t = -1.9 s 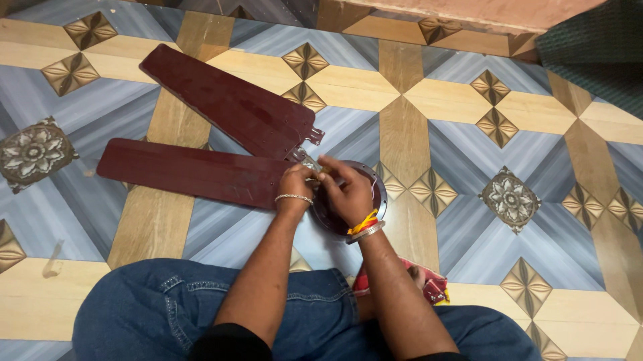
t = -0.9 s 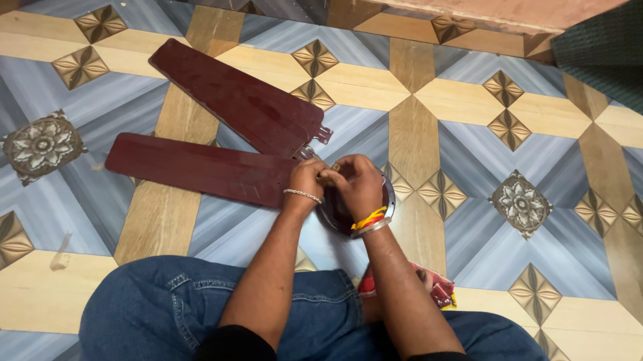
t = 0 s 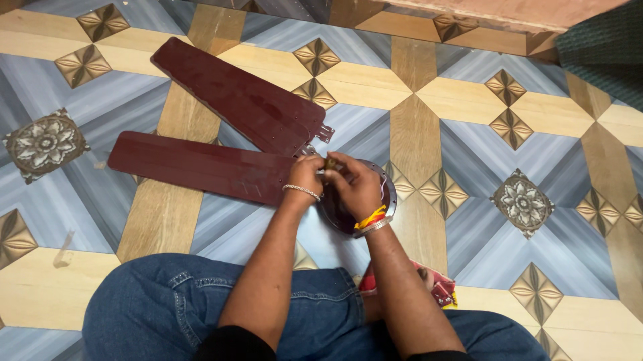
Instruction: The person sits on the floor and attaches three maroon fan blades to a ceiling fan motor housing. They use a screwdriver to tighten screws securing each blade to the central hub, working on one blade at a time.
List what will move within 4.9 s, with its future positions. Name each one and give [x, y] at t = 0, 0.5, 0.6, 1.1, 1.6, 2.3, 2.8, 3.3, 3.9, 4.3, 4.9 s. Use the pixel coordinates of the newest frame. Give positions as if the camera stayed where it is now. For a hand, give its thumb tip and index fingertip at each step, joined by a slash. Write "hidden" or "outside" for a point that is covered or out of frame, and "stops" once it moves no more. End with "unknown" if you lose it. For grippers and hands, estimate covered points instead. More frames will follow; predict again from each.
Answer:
maroon fan blade: [204, 168] [205, 168] [203, 170] [206, 169] [206, 167] [207, 168] [207, 168] [207, 165] [202, 178] [190, 228] [193, 241]
yellow-handled screwdriver: [330, 164] [335, 168] [330, 169] [332, 167] [338, 166] [335, 166] [337, 167] [339, 169] [340, 168] [396, 160] [388, 201]
left hand: [324, 170]/[329, 164] [325, 176]/[330, 165] [323, 175]/[327, 168] [325, 173]/[326, 169] [326, 172]/[331, 161] [330, 178]/[330, 160] [324, 174]/[328, 163] [319, 199]/[325, 170] [316, 204]/[320, 184] [319, 218]/[315, 192] [270, 172]/[264, 162]
right hand: [325, 174]/[333, 156] [324, 173]/[335, 164] [323, 179]/[337, 165] [327, 176]/[334, 159] [328, 172]/[334, 158] [330, 172]/[339, 161] [331, 172]/[336, 160] [331, 172]/[339, 166] [330, 170]/[341, 165] [393, 158]/[393, 157] [388, 199]/[388, 194]

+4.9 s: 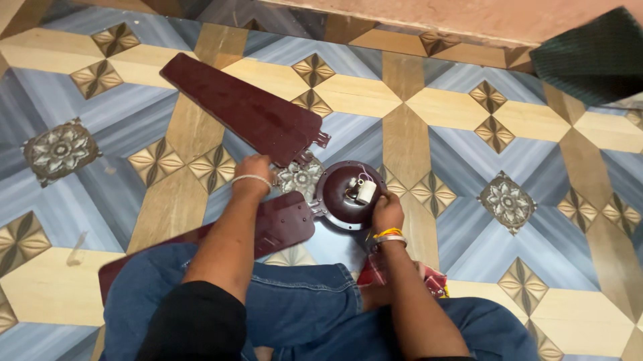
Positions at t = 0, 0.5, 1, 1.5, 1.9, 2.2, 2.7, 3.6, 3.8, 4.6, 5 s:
yellow-handled screwdriver: [384, 200] [383, 205] [381, 214] hidden hidden hidden hidden [359, 179] [343, 170] [318, 154] [326, 158]
left hand: [273, 172]/[268, 164] [265, 168]/[265, 174] [259, 170]/[259, 168] [270, 176]/[269, 172] [265, 172]/[264, 169] [301, 167]/[303, 163] [320, 176]/[324, 170] [353, 191]/[369, 167] [341, 180]/[350, 161] [326, 161]/[320, 147] [336, 165]/[334, 145]
right hand: [384, 197]/[384, 193] [380, 203]/[382, 194] [376, 213]/[379, 201] [363, 233]/[365, 230] [361, 233]/[370, 222] [361, 235]/[372, 221] [359, 234]/[370, 219] [354, 182]/[363, 169] [349, 182]/[356, 163] [369, 184]/[374, 178] [369, 183]/[371, 180]

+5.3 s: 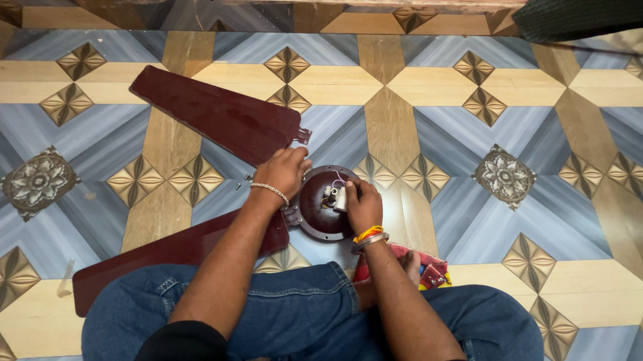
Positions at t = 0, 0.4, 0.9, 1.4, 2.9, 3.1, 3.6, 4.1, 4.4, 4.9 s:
yellow-handled screwdriver: [301, 170] [293, 158] [292, 158] [294, 153] [299, 165] [295, 161] [299, 159] [300, 165] [302, 168] [299, 161]
left hand: [308, 162]/[304, 156] [309, 159]/[293, 148] [300, 154]/[296, 150] [299, 155]/[296, 147] [300, 156]/[297, 154] [310, 161]/[292, 161] [305, 159]/[303, 145] [305, 158]/[305, 148] [308, 161]/[300, 154] [309, 156]/[303, 142]

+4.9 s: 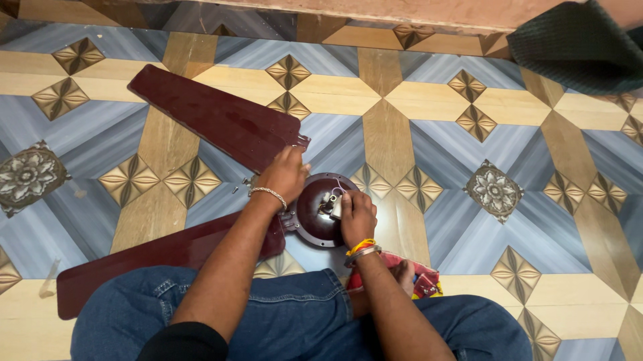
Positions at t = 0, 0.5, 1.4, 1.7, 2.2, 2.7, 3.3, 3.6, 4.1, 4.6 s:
yellow-handled screwdriver: [298, 168] [295, 161] hidden hidden hidden hidden [295, 165] [297, 174] [296, 171] [288, 159]
left hand: [310, 164]/[303, 149] [311, 162]/[293, 161] [310, 168]/[314, 154] [305, 170]/[299, 167] [303, 167]/[298, 156] [307, 165]/[299, 155] [310, 162]/[290, 159] [316, 168]/[292, 166] [314, 167]/[289, 170] [309, 156]/[281, 158]

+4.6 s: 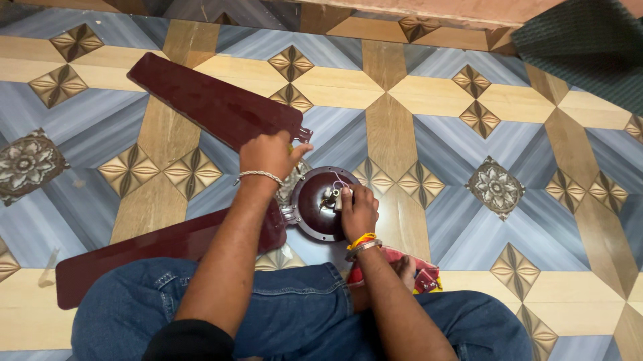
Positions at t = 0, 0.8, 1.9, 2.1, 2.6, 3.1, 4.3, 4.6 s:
maroon fan motor housing: [328, 204] [327, 204] [323, 204] [322, 201] [328, 190] [326, 187] [322, 194] [318, 196]
maroon fan blade: [171, 246] [171, 246] [167, 235] [168, 212] [186, 167] [183, 163] [169, 170] [172, 167]
yellow-handled screwdriver: [291, 150] hidden [285, 163] [288, 171] [292, 200] [292, 204] [296, 189] [324, 198]
left hand: [313, 148]/[284, 150] [236, 165]/[237, 155] [291, 166]/[289, 159] [297, 174]/[295, 168] [301, 205]/[300, 197] [301, 212]/[301, 206] [308, 188]/[304, 174] [315, 187]/[312, 179]
right hand: [345, 191]/[348, 187] [350, 188]/[362, 188] [356, 202]/[349, 204] [356, 203]/[347, 206] [355, 199]/[345, 198] [351, 201]/[343, 199] [307, 214]/[308, 197] [314, 209]/[319, 194]

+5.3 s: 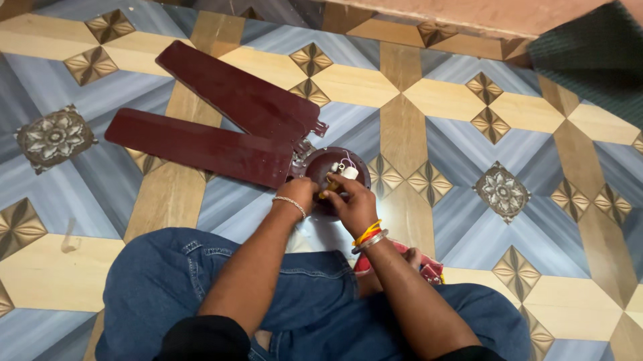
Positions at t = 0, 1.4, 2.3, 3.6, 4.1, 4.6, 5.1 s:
left hand: [311, 201]/[315, 195] [322, 198]/[320, 188] [319, 194]/[319, 180] stops
right hand: [326, 194]/[331, 174] [322, 195]/[322, 186] [320, 195]/[324, 187] [324, 190]/[323, 174] [319, 193]/[319, 181] [325, 189]/[322, 178] [324, 189]/[324, 184]

